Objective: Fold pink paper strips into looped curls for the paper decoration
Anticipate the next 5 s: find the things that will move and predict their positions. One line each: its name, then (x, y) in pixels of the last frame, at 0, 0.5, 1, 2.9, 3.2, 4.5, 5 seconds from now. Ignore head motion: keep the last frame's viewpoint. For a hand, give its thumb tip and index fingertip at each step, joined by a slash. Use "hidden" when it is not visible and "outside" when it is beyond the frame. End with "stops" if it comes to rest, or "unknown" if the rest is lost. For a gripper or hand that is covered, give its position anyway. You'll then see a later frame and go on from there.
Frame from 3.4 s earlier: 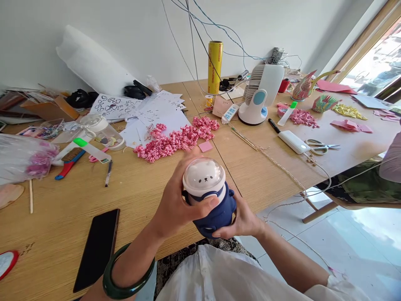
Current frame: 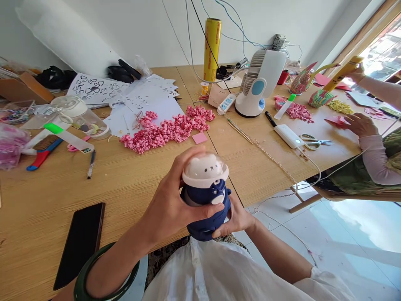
navy bottle with white lid: (206, 196) (202, 196) (190, 168) (166, 99) stops
left hand: (221, 201)/(205, 152) (211, 193)/(213, 159) (195, 160)/(187, 132) (164, 88)/(140, 63) (153, 122)/(151, 117) (191, 160)/(192, 149) (186, 158)/(187, 150)
right hand: (215, 250)/(201, 185) (207, 234)/(197, 181) (201, 189)/(199, 145) (219, 148)/(215, 147) (216, 147)/(213, 149) (196, 158)/(194, 159) (193, 157)/(191, 154)

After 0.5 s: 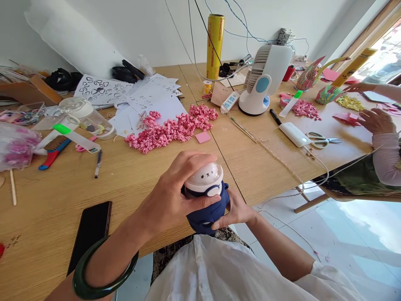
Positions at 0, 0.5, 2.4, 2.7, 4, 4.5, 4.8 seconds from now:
navy bottle with white lid: (206, 196) (194, 168) (170, 99) stops
left hand: (215, 194)/(217, 160) (199, 160)/(191, 132) (168, 88)/(143, 63) (156, 123)/(155, 117) (195, 160)/(196, 148) (189, 158)/(190, 149) (192, 159)/(194, 152)
right hand: (212, 235)/(200, 182) (205, 189)/(203, 145) (222, 147)/(218, 147) (220, 147)/(216, 148) (199, 158)/(197, 158) (196, 157)/(194, 154) (197, 158)/(193, 151)

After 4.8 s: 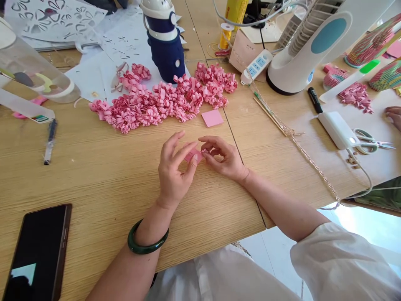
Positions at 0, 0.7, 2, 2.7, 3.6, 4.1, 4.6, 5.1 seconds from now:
pink paper square cut into strips: (194, 156) (197, 158) (200, 161) (200, 161) (200, 163) (199, 160) stops
left hand: (196, 155)/(200, 144) (199, 154)/(201, 150) (199, 155)/(201, 151) (197, 154)/(201, 153) (199, 156)/(199, 154) (198, 156)/(197, 156) (199, 156)/(197, 157) (200, 156)/(195, 159)
right hand: (204, 153)/(199, 140) (203, 154)/(197, 141) (200, 155)/(202, 160) (200, 155)/(203, 159) (200, 154)/(203, 159) (200, 156)/(200, 159) stops

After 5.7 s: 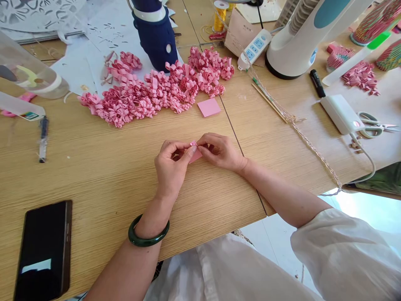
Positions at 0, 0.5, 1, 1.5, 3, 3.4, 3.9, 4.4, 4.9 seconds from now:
pink paper square cut into strips: (195, 154) (197, 150) (198, 146) (197, 150) (198, 151) (197, 152) stops
left hand: (195, 146)/(192, 148) (192, 143)/(185, 133) (195, 144)/(190, 137) (191, 142)/(192, 139) (193, 145)/(194, 143) (193, 146)/(194, 144) (195, 146)/(194, 145) (196, 148)/(195, 148) (195, 145)/(191, 143)
right hand: (199, 148)/(196, 150) (200, 141)/(198, 145) (200, 137)/(199, 142) (198, 141)/(198, 146) (197, 145)/(198, 148) stops

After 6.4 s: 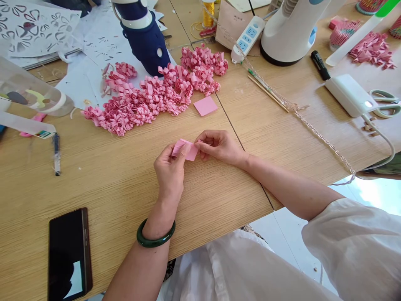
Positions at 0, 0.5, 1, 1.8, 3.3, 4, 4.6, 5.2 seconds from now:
pink paper square cut into strips: (187, 150) (195, 153) (195, 157) (198, 159) (192, 152) (194, 156) (196, 156) (192, 155)
left hand: (190, 143)/(186, 146) (200, 147)/(199, 146) (198, 147)/(197, 152) (201, 150)/(200, 154) (184, 143)/(187, 139) (186, 143)/(190, 144) stops

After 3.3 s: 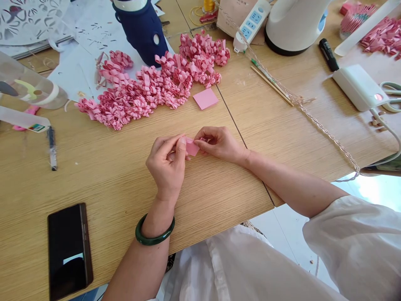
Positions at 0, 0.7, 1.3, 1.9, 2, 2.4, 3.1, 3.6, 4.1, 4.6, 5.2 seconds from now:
left hand: (183, 138)/(186, 134) (185, 138)/(189, 138) (188, 140)/(191, 136) (187, 139)/(188, 137) (187, 139)/(188, 138) (190, 141)/(191, 138) (183, 137)/(188, 134) (189, 139)/(192, 139) (191, 140)/(193, 142) (186, 137)/(193, 143) (194, 140)/(196, 144)

